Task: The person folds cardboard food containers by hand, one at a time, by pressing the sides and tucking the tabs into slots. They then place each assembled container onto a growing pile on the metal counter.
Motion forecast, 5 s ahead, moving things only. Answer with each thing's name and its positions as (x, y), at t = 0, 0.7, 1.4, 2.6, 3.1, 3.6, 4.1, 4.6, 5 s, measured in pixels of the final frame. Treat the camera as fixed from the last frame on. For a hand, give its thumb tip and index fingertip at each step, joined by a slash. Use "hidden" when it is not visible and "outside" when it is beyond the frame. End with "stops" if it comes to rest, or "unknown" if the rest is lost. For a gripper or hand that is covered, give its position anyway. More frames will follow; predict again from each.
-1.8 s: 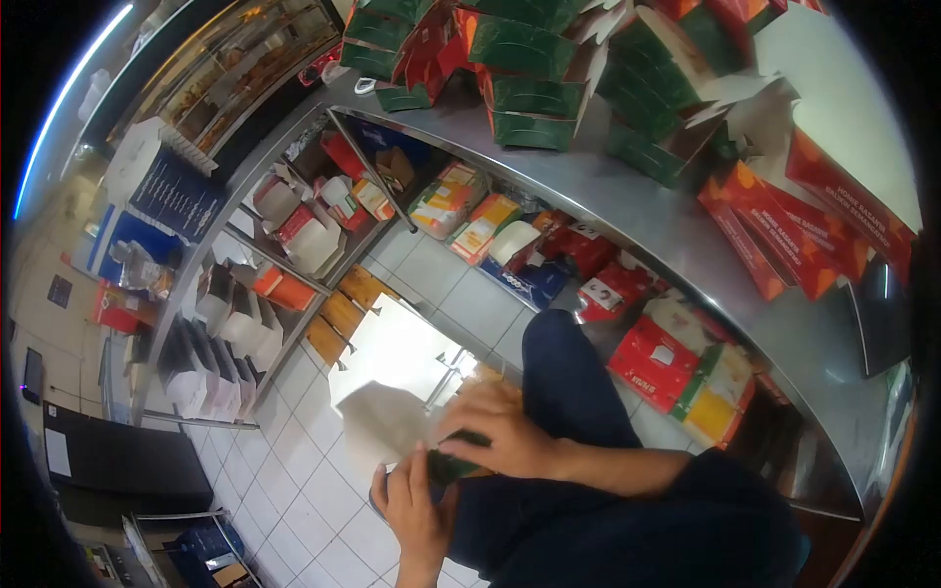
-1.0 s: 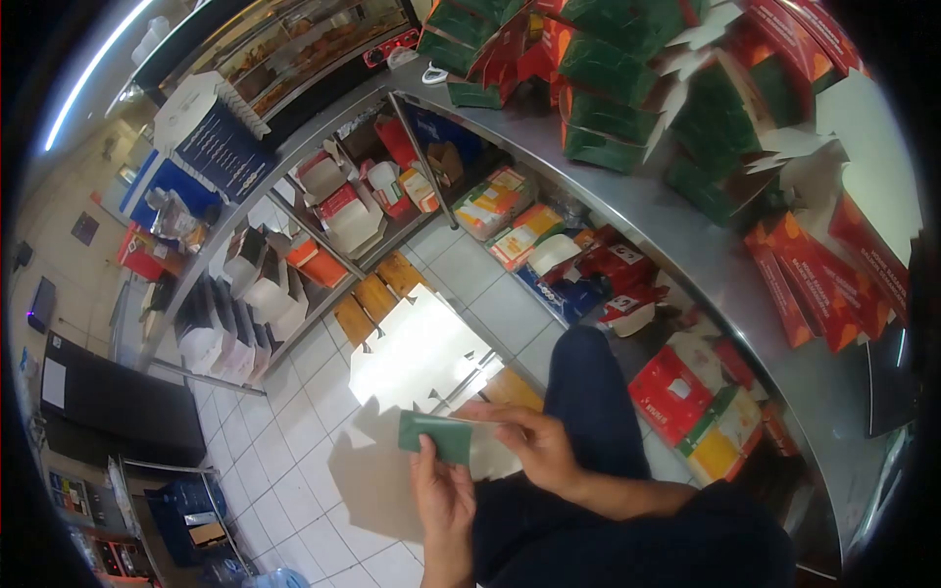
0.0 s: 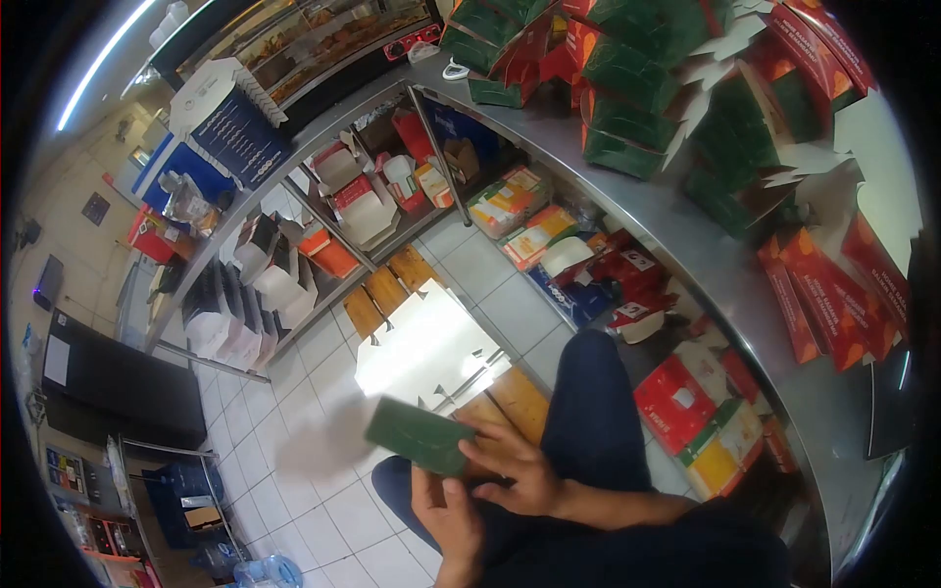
green and red cardboard food box: (400, 441) (466, 450) (597, 296) hidden hidden hidden hidden hidden hidden
green and red cardboard food box: (429, 350) (429, 350) (427, 349) (509, 413) (538, 450) (503, 434) (461, 453) (452, 406) (447, 406)
left hand: (439, 473)/(443, 447) (409, 468)/(412, 490) (467, 389)/(447, 357) (508, 491)/(501, 463) (520, 466)/(535, 445) (482, 490)/(487, 469) (497, 485)/(483, 460) (495, 476)/(468, 441) (466, 459)/(453, 424)
right hand: (471, 489)/(461, 444) (483, 424)/(488, 403) (596, 354)/(628, 316) (510, 414)/(537, 375) (509, 478)/(520, 450) (522, 441)/(518, 424) (508, 482)/(504, 470) (548, 364)/(555, 336) (545, 400)/(526, 383)

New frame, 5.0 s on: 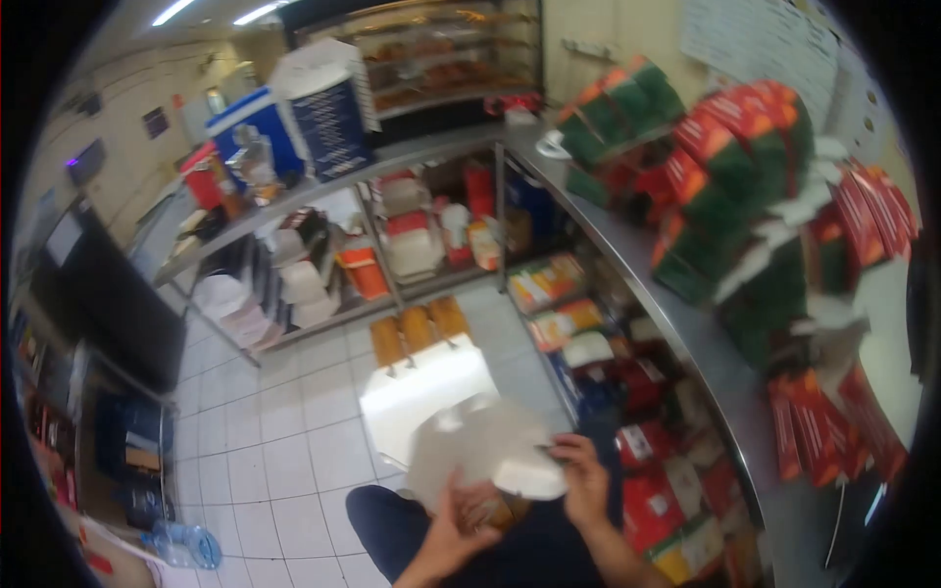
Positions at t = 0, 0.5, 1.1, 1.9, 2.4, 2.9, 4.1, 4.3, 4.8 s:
green and red cardboard food box: (478, 456) (429, 494) (497, 482) (483, 493) (663, 371) (634, 427) stops
green and red cardboard food box: (423, 394) (423, 394) (423, 394) (423, 394) (433, 402) (456, 393) (525, 485) (525, 492) (466, 487)
left hand: (479, 507)/(469, 474) (448, 487)/(466, 477) (465, 515)/(471, 509) (480, 509)/(463, 512) (465, 446)/(462, 414) (446, 432)/(450, 427) (471, 539)/(472, 521) (470, 530)/(474, 517) (488, 537)/(490, 491)
right hand: (560, 472)/(550, 453) (506, 529)/(497, 507) (549, 495)/(545, 458) (508, 522)/(512, 488) (637, 441)/(678, 417) (549, 462)/(568, 426) (540, 511)/(540, 490) (534, 511)/(534, 494) (510, 499)/(516, 469)

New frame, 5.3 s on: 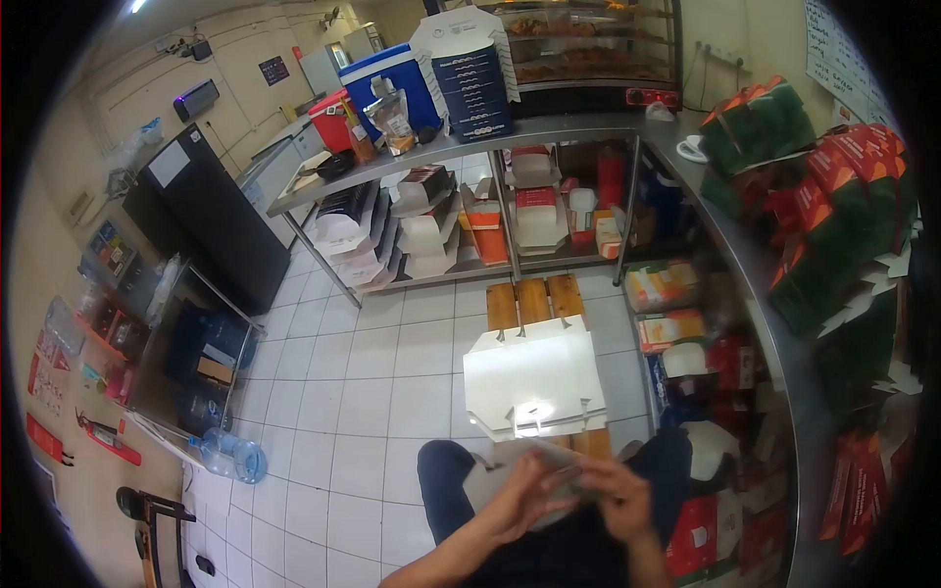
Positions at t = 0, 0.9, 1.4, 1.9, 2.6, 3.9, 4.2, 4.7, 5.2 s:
green and red cardboard food box: (529, 482) (553, 415) (593, 449) (609, 455) (748, 434) stops
green and red cardboard food box: (532, 379) (532, 379) (532, 379) (532, 379) (545, 374) (637, 485) (630, 474) (611, 459) (613, 427)
left hand: (548, 468)/(561, 451) (549, 483)/(557, 473) (554, 488)/(539, 490) (594, 449)/(581, 441) (540, 400)/(541, 391) (568, 527)/(578, 469) (542, 506)/(548, 494) (555, 518)/(569, 479) (569, 524)/(570, 459)
right hand: (607, 483)/(598, 467) (610, 495)/(620, 456) (623, 464)/(629, 446) (598, 502)/(637, 453) (684, 472)/(714, 451) (615, 512)/(616, 483) (620, 504)/(623, 482) (586, 509)/(589, 493) (640, 466)/(644, 440)

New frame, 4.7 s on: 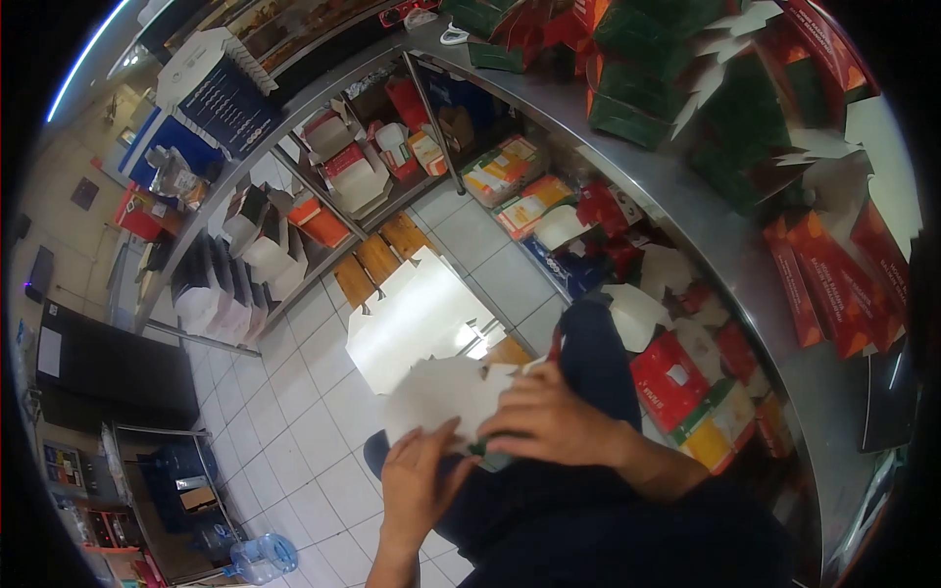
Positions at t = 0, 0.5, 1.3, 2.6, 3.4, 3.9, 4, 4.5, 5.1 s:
green and red cardboard food box: (463, 404) (467, 358) (406, 433) (484, 332) (668, 291) stops
green and red cardboard food box: (421, 318) (421, 318) (421, 318) (421, 318) (424, 307) (509, 422) (503, 429) (469, 420) (423, 458)
left hand: (480, 468)/(463, 428) (501, 465)/(458, 405) (441, 436)/(461, 411) (448, 364)/(433, 359) (426, 358)/(430, 352) (488, 444)/(501, 429) (487, 436)/(495, 415) (470, 478)/(463, 440) (483, 470)/(464, 421)
right hand: (493, 453)/(486, 435) (544, 367)/(535, 339) (478, 450)/(469, 412) (517, 398)/(517, 352) (543, 353)/(556, 296) (533, 458)/(523, 416) (506, 440)/(498, 405) (510, 427)/(500, 402) (490, 465)/(483, 450)

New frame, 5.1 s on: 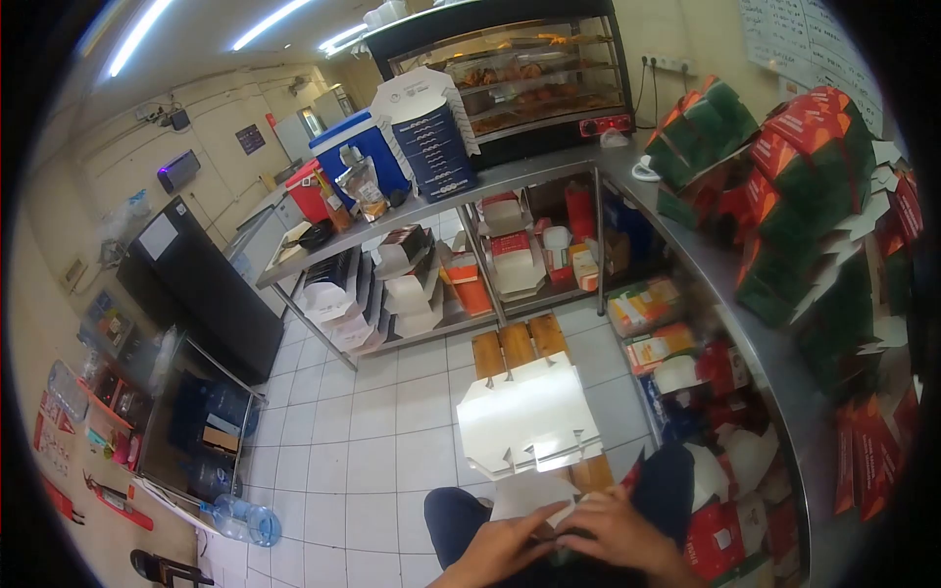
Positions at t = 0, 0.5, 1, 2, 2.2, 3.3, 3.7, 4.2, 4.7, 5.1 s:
green and red cardboard food box: (544, 507) (565, 466) (516, 483) (594, 485) (602, 464) (746, 418) stops
green and red cardboard food box: (525, 416) (525, 416) (525, 416) (525, 416) (525, 416) (527, 398) (542, 402) (605, 522) (592, 494) (595, 498)
left hand: (555, 545)/(562, 500) (556, 537)/(556, 492) (528, 474)/(541, 468) (538, 507)/(536, 519) (545, 493)/(532, 508) (528, 430)/(528, 425) (526, 457)/(526, 453) (575, 527)/(589, 510) (550, 540)/(556, 510) (550, 526)/(556, 508)
right hand: (563, 542)/(563, 528) (630, 465)/(625, 451) (595, 495)/(589, 477) (604, 482)/(600, 459) (590, 488)/(598, 471) (665, 465)/(687, 438) (615, 477)/(638, 437) (605, 527)/(621, 501) (605, 514)/(608, 490) (608, 515)/(609, 496)

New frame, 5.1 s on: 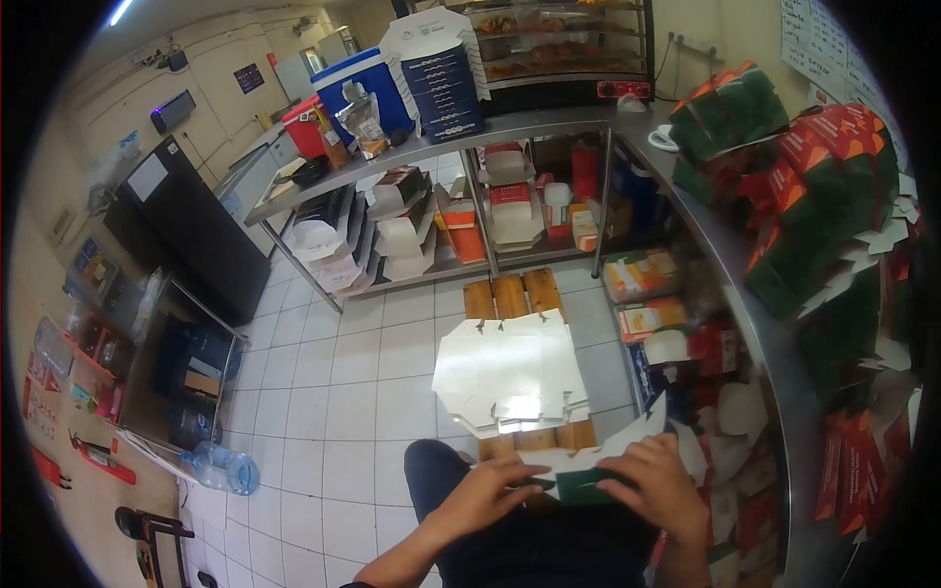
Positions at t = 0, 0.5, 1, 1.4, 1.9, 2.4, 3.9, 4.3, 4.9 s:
green and red cardboard food box: (588, 467) (550, 443) (529, 470) (505, 447) (525, 406) (573, 447) (729, 450) (736, 430) (736, 430)
green and red cardboard food box: (506, 373) (506, 373) (506, 373) (506, 373) (506, 373) (506, 373) (508, 365) (586, 424) (594, 498)
left hand: (539, 493)/(546, 474) (551, 499)/(567, 454) (529, 461)/(546, 441) (527, 441)/(542, 434) (549, 476)/(558, 455) (523, 480)/(517, 488) (515, 420)/(523, 401) (563, 467)/(571, 457) (574, 496)/(578, 466)
right hand: (601, 487)/(604, 468) (571, 479)/(575, 454) (599, 472)/(591, 450) (582, 482)/(586, 459) (583, 494)/(597, 452) (612, 456)/(618, 430) (688, 459)/(724, 441) (624, 455)/(648, 413) (612, 482)/(624, 459)

